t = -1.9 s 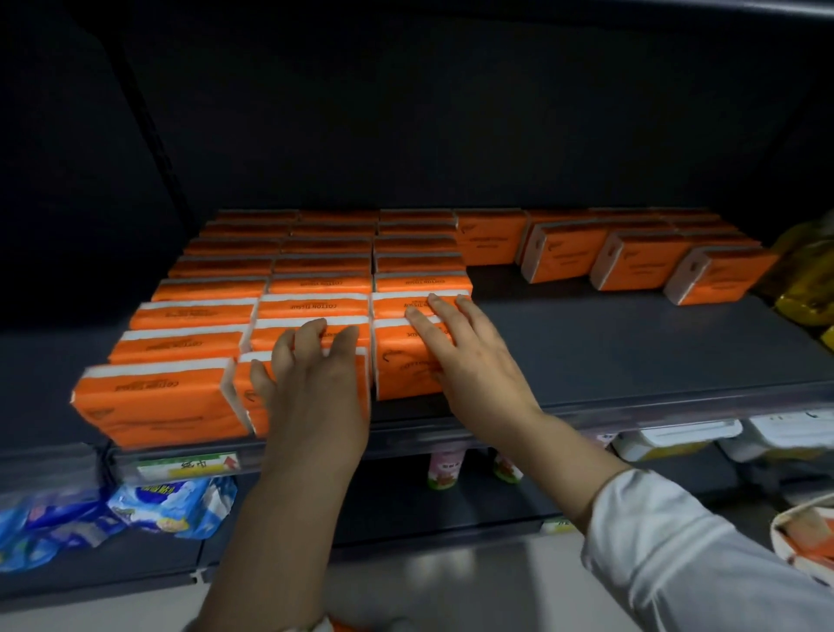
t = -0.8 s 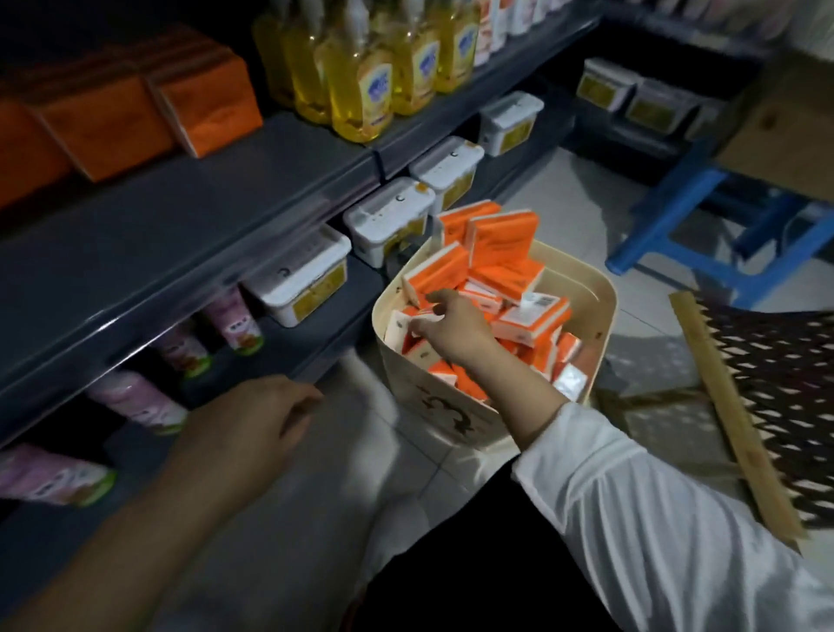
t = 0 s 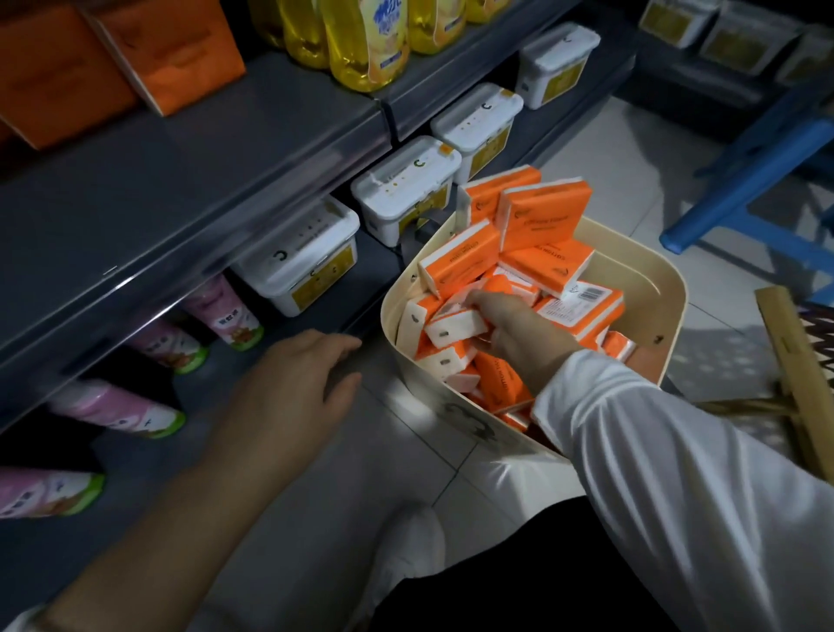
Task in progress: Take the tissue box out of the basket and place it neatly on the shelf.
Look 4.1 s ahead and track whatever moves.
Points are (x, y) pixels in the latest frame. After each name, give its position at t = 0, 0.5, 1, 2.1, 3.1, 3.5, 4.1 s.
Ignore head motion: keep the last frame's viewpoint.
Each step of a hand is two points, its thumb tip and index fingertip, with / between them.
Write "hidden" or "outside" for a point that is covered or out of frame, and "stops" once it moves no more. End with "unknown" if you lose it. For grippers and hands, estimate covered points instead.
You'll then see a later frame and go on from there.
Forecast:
orange tissue pack: (459, 317) (315, 295) (293, 313) (21, 418) hidden hidden hidden
orange tissue pack: (448, 360) (448, 360) (445, 359) (79, 350) outside outside outside
left hand: (360, 367)/(361, 326) (315, 327)/(289, 285) (290, 332)/(263, 305) (63, 392)/(117, 356) unknown
right hand: (458, 303)/(465, 302) (367, 254)/(363, 291) (444, 340)/(448, 347) (161, 359)/(115, 328) outside unknown

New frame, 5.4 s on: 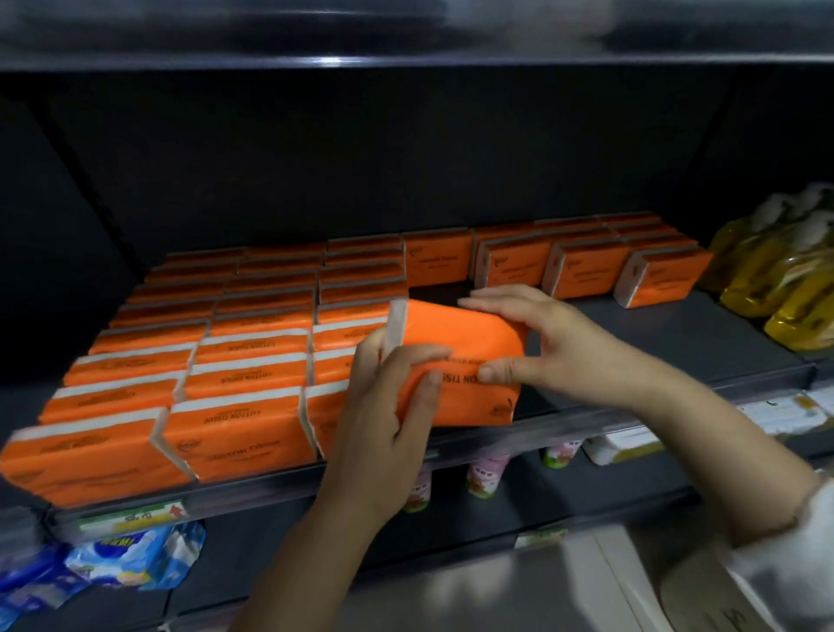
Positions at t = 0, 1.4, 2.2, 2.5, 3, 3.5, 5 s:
orange tissue pack: (456, 364) (469, 288) (432, 270) (445, 254) stops
left hand: (442, 373)/(459, 353) (392, 334)/(390, 311) (393, 327)/(395, 312) (468, 332)/(469, 325) (805, 578)/(764, 553) outside outside/(805, 538)
right hand: (471, 379)/(450, 294) (477, 291)/(460, 248) (450, 257)/(439, 239) (509, 329)/(508, 307) outside outside outside

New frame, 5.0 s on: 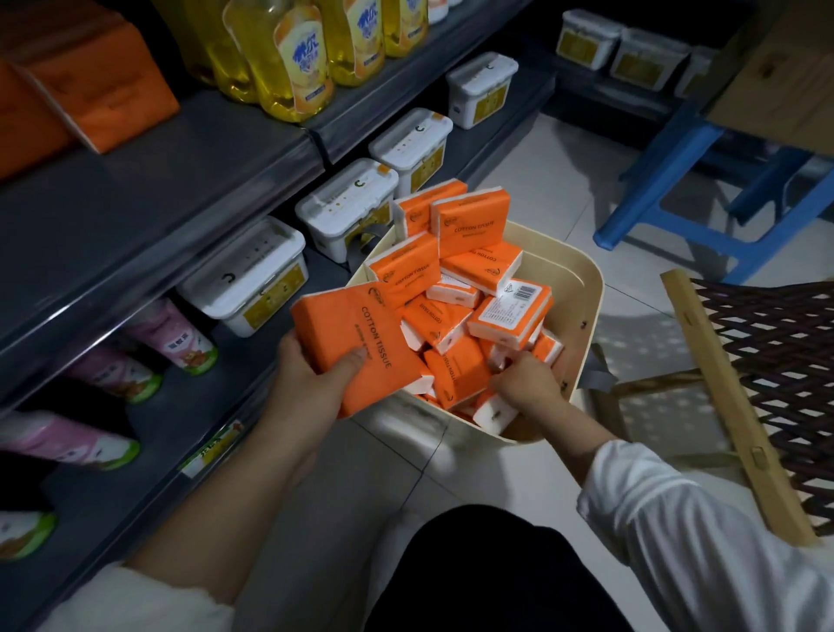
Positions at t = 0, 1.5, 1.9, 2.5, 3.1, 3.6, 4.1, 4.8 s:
orange tissue pack: (357, 347) hidden hidden hidden hidden outside outside outside
orange tissue pack: (498, 410) outside outside outside outside outside stops
left hand: (363, 345)/(322, 314) outside unknown
right hand: (492, 376)/(501, 364) outside outside outside outside outside outside (241, 289)/(217, 263)

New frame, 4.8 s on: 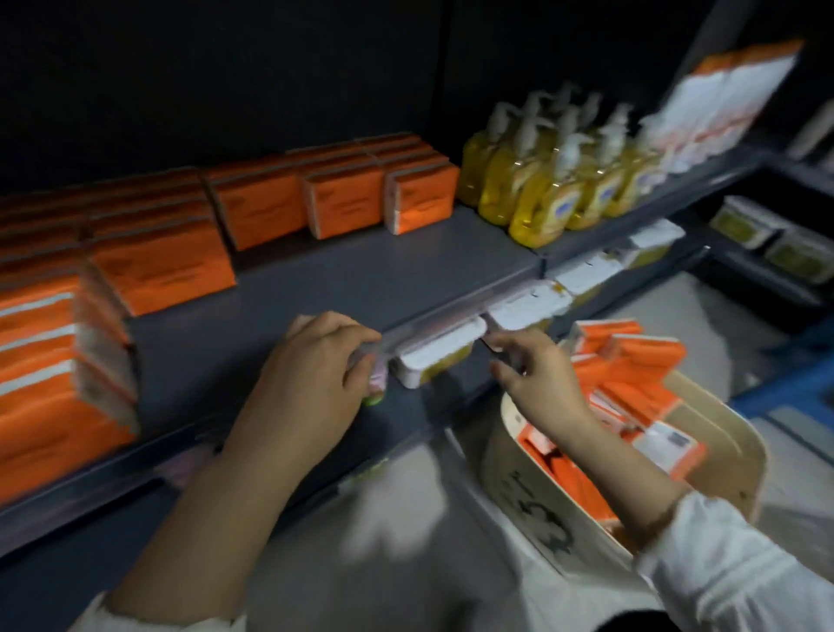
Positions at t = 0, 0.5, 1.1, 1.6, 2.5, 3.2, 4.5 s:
orange tissue pack: hidden (581, 382) (555, 391) (584, 393) (541, 374) (378, 371) outside
orange tissue pack: (667, 448) (667, 448) (667, 448) (667, 448) (627, 415) (446, 330) (235, 269)
left hand: (364, 356)/(370, 343) (523, 405)/(522, 382) (544, 394)/(540, 365) (578, 408)/(554, 381) (523, 382)/(499, 338) (383, 309)/(407, 324) outside
right hand: (496, 367)/(484, 343) (613, 406)/(613, 377) (568, 382)/(556, 366) (627, 366)/(623, 362) (635, 416)/(654, 402) (468, 358)/(438, 332) (284, 268)/(291, 256)

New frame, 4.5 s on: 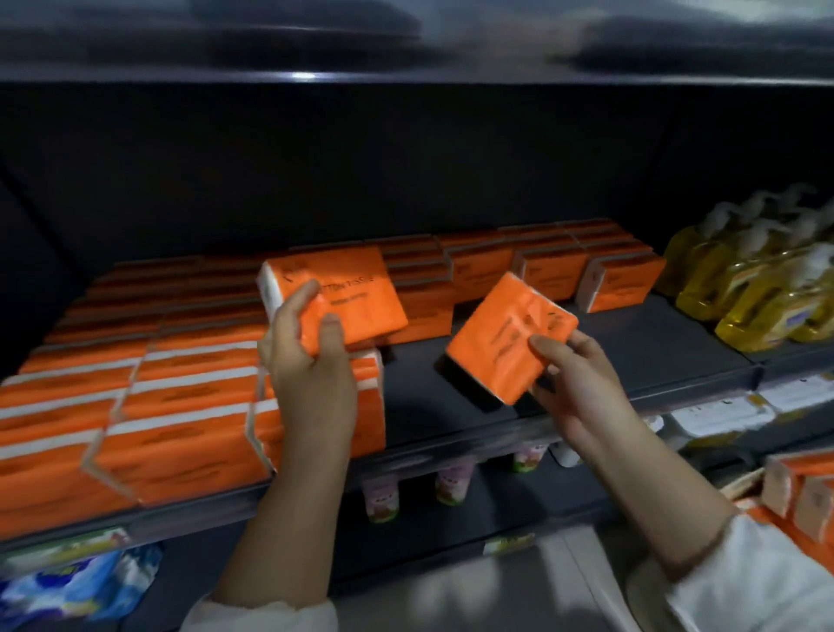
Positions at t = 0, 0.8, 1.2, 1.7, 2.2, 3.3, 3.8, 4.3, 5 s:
orange tissue pack: (334, 298) (277, 297) (322, 295) (434, 341) (443, 364) (414, 342) stops
orange tissue pack: (512, 337) (406, 331) (414, 317) stops
orange tissue pack: outside outside outside outside outside outside outside outside (755, 492)
orange tissue pack: outside outside outside outside outside outside outside outside (803, 543)
left hand: (330, 308)/(323, 270) (261, 307)/(246, 270) (306, 304)/(303, 264) (418, 356)/(437, 307) (328, 431)/(335, 326) (720, 551)/(730, 503) (774, 567)/(780, 530) (809, 591)/(808, 550) (726, 491)/(665, 446)
right hand: (528, 338)/(528, 327) (427, 324)/(400, 293) (426, 302)/(419, 284) (443, 341)/(431, 296) (448, 363)/(435, 322) (722, 522)/(730, 487) (833, 571)/(829, 583) outside (819, 572)/outside

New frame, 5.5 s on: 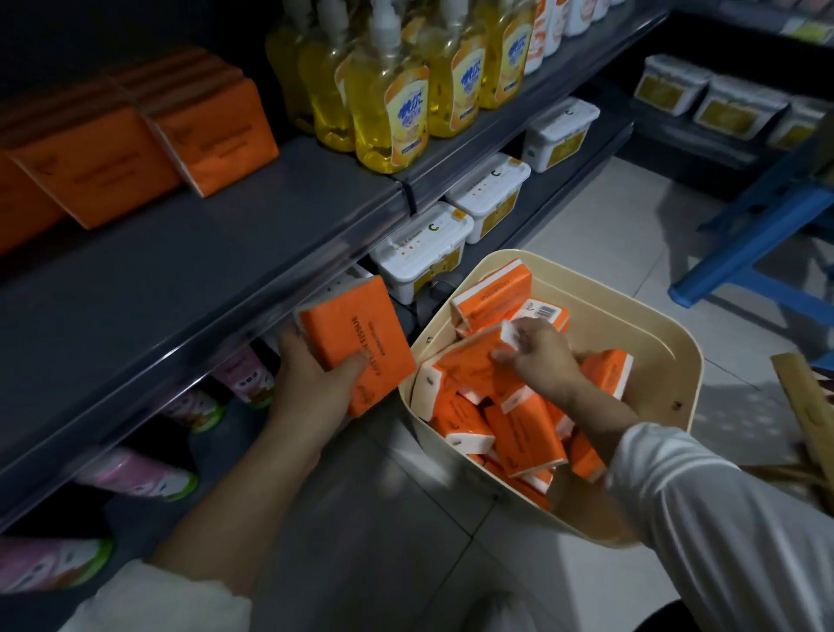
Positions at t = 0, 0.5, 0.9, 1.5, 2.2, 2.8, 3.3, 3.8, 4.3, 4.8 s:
orange tissue pack: (357, 344) (45, 384) hidden hidden hidden hidden outside outside outside hidden
orange tissue pack: (477, 361) (299, 309) (47, 362) outside outside outside outside outside outside hidden
left hand: (362, 346)/(312, 314) (192, 308)/(227, 291) (44, 406)/outside unknown
right hand: (492, 349)/(505, 333) (328, 284)/(325, 287) (76, 385)/(97, 284) outside outside outside outside outside (254, 402)/(252, 345) (486, 345)/(504, 303)

